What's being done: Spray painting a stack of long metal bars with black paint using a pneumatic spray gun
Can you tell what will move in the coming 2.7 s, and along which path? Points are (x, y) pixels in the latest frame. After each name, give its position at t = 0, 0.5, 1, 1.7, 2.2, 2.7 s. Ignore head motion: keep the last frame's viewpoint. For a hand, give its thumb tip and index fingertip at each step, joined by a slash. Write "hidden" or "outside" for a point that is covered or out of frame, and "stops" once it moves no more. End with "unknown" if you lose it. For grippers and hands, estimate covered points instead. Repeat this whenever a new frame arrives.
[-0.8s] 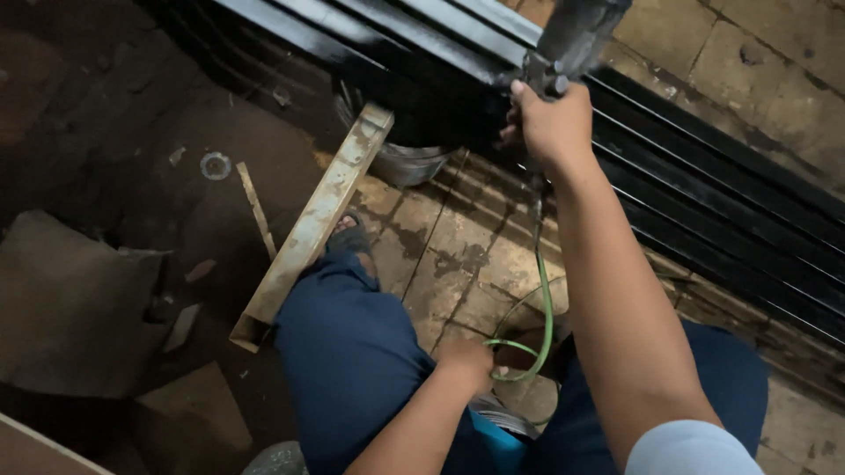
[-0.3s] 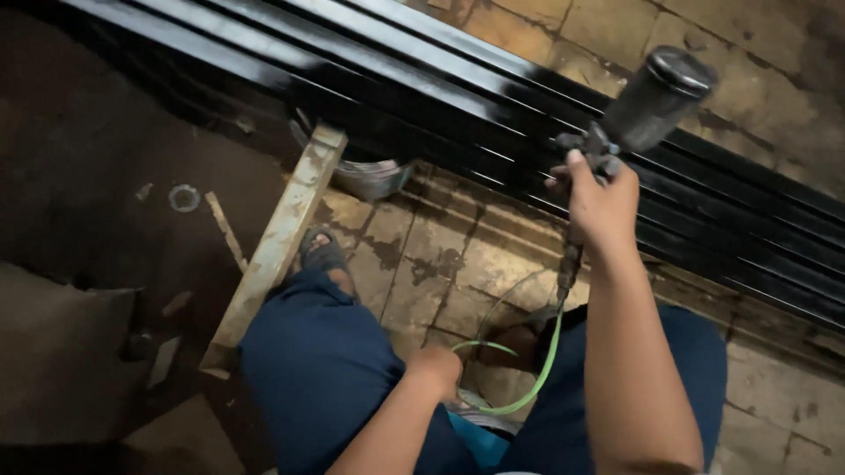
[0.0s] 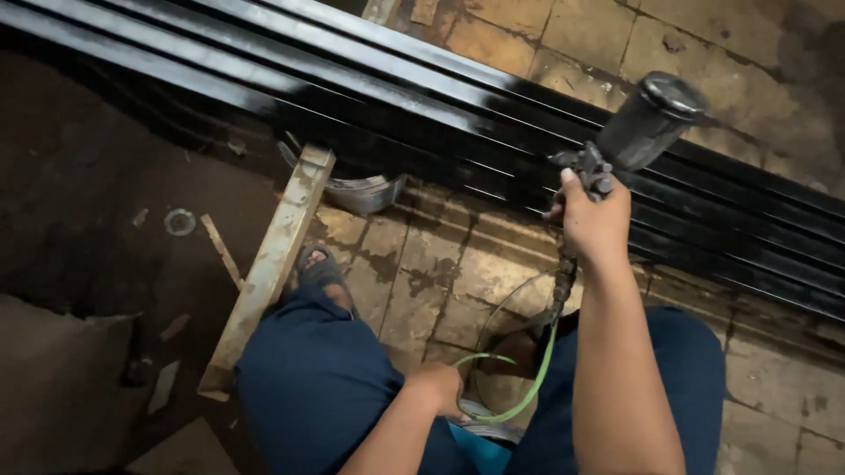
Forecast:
metal spray gun with paint cup: (605, 158) (499, 120) (417, 92) (362, 59) (395, 71) (443, 91)
green air hose: (532, 392) (504, 361) (475, 337) (454, 312) (464, 322) (479, 337)
left hand: (466, 420)/(443, 412) (442, 391)/(442, 405) (469, 397)/(449, 392) (475, 341)/(439, 382) (476, 351)/(440, 390) (467, 388)/(437, 392)
right hand: (569, 174)/(566, 190) (469, 143)/(470, 166) (393, 116)/(403, 134) (338, 80)/(345, 94) (370, 90)/(372, 99) (418, 113)/(422, 127)

